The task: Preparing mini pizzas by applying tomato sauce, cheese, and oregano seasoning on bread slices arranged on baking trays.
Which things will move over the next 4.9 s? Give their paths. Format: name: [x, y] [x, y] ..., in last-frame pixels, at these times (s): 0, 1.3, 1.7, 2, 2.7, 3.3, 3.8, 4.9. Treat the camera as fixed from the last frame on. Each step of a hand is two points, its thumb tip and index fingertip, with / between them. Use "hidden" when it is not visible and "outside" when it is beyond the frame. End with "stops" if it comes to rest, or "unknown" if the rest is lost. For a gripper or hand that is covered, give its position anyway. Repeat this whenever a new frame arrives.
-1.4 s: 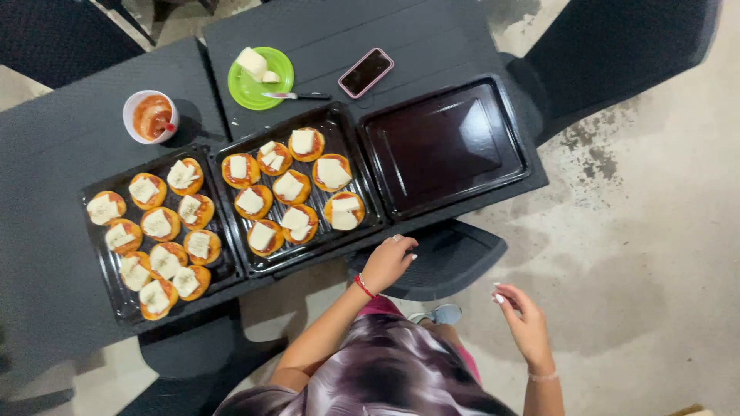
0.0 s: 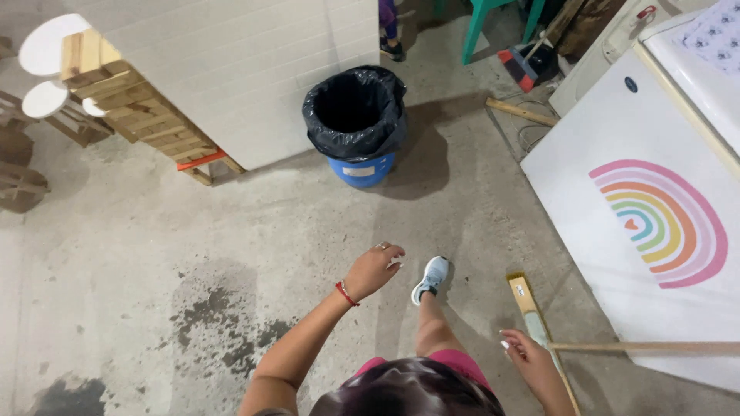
left hand: [400, 264]/[402, 255] outside outside outside outside outside outside outside
right hand: [507, 346]/[501, 336] outside outside outside outside outside outside outside

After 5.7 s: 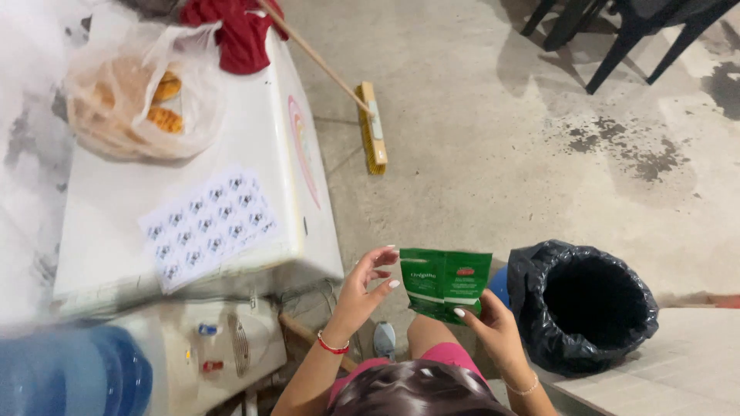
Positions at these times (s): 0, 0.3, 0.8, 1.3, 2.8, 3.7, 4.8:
green oregano packet: [445, 283] [464, 155] outside outside outside outside outside
left hand: [397, 279]/[394, 249] [457, 144]/[464, 134] outside outside outside outside outside
right hand: [459, 310]/[461, 292] [476, 207]/[481, 193] [447, 25]/[441, 12] outside outside outside outside

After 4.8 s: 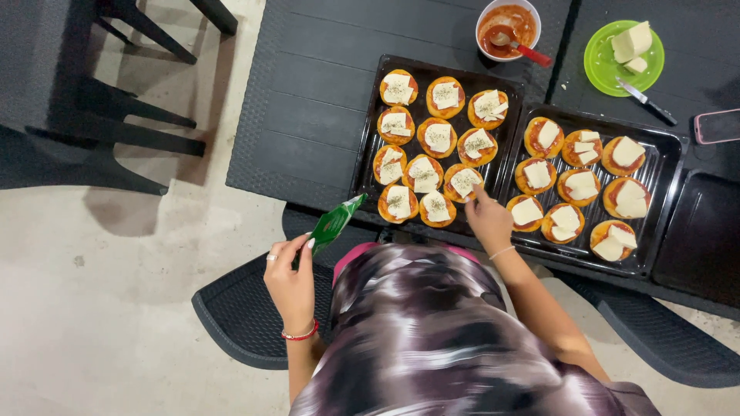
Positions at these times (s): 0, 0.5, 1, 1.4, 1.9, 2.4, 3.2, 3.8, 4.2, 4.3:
green oregano packet: [334, 223] [348, 226] [354, 215] [406, 211] [485, 269] [508, 291] [520, 294] [607, 276] [617, 183] [607, 161]
left hand: [307, 242]/[307, 236] [319, 243]/[320, 236] [324, 227]/[328, 222] [375, 223]/[380, 217] [457, 281]/[458, 275] [482, 306]/[485, 300] [495, 309]/[499, 303] [610, 281]/[615, 277] [578, 228]/[576, 212] [544, 242]/[545, 229]
right hand: [467, 203]/[472, 187] [430, 229]/[423, 217] [535, 183]/[540, 171] [536, 179]/[553, 154] [626, 188]/[641, 173] [585, 217]/[587, 200] [565, 252]/[564, 235] [584, 293]/[584, 239] [616, 208]/[640, 192] [604, 189]/[631, 175]

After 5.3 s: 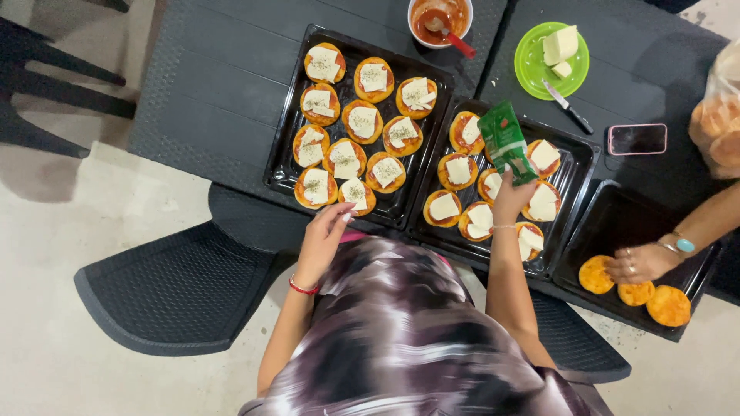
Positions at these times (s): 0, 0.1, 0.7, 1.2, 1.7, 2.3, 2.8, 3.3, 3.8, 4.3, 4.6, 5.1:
green oregano packet: [505, 142] [501, 147] [537, 158] [565, 178] [565, 179] [484, 182] [516, 193] [523, 199] [526, 191] [537, 192] [551, 195] [556, 191]
left hand: [346, 216]/[355, 203] [346, 213]/[355, 201] [344, 208]/[352, 197] [348, 208]/[358, 196] [349, 208]/[359, 198] [349, 216]/[358, 203] [356, 221]/[366, 209] [386, 258]/[395, 243] [391, 281]/[398, 265] [392, 285]/[399, 268] [458, 218]/[466, 209] [521, 171]/[520, 165]
right hand: [507, 166]/[528, 159] [502, 171]/[522, 163] [535, 182]/[560, 181] [560, 198]/[587, 205] [558, 202]/[588, 208] [488, 206]/[505, 204] [518, 216]/[538, 219] [530, 223]/[546, 222] [534, 216]/[552, 213] [538, 216]/[560, 216] [550, 219]/[574, 213] [543, 219]/[576, 211]

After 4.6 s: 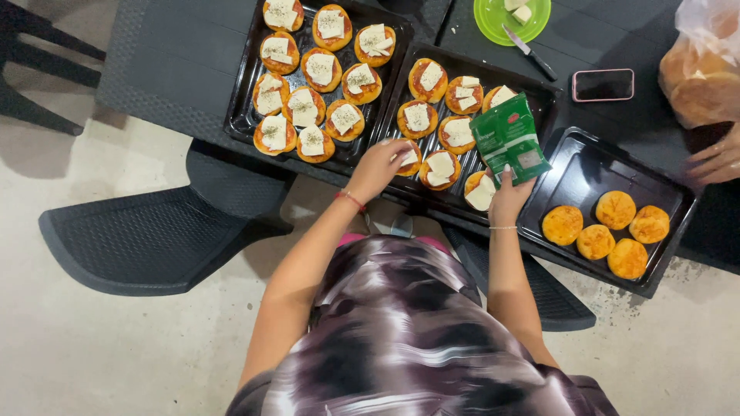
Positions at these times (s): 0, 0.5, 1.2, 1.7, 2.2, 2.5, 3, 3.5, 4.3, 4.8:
green oregano packet: [509, 140] [515, 138] [543, 159] [531, 153] [525, 140] [531, 144] [513, 193] [509, 195] [465, 158] [432, 136]
left hand: [406, 156]/[415, 147] [484, 123]/[483, 116] [517, 137]/[517, 132] [504, 135]/[505, 132] [493, 121]/[497, 124] [498, 127]/[504, 127] [479, 178]/[480, 174] [479, 181]/[479, 176] [428, 154]/[430, 152] [395, 139]/[396, 136]
right hand: [508, 165]/[532, 157] [501, 165]/[533, 154] [533, 178]/[552, 172] [532, 176]/[553, 170] [529, 164]/[551, 157] [531, 171]/[555, 166] [520, 215]/[538, 206] [518, 218]/[535, 210] [475, 178]/[488, 167] [443, 157]/[458, 143]

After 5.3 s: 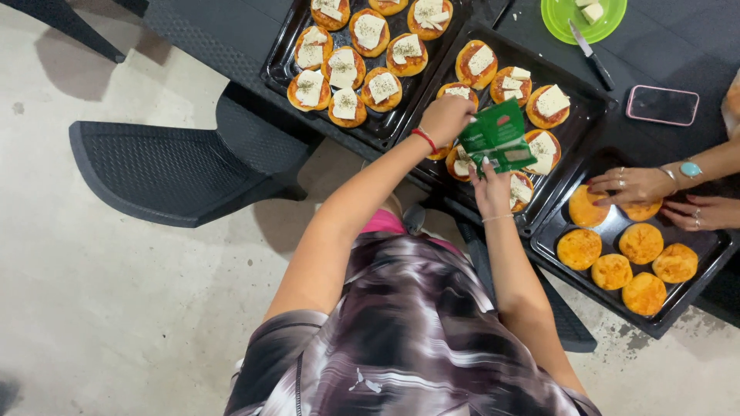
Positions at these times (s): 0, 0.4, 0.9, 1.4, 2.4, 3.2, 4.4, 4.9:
green oregano packet: [497, 138] [489, 97] outside outside outside outside hidden hidden
white bowl of tomato sauce: hidden outside outside outside [499, 191] [606, 364] outside [644, 323]
red-handled spoon: hidden outside outside outside [505, 218] [603, 381] [695, 366] [687, 320]
left hand: [471, 119]/[475, 115] [488, 55]/[473, 67] outside outside [458, 191]/[465, 157] [543, 346]/[552, 298] [662, 386]/[648, 329] [582, 327]/[559, 280]
right hand: [484, 155]/[497, 147] [455, 142]/[459, 128] [455, 150]/[460, 136] [447, 153]/[449, 145] [482, 322]/[494, 307] outside/[634, 408] outside outside/[732, 344]

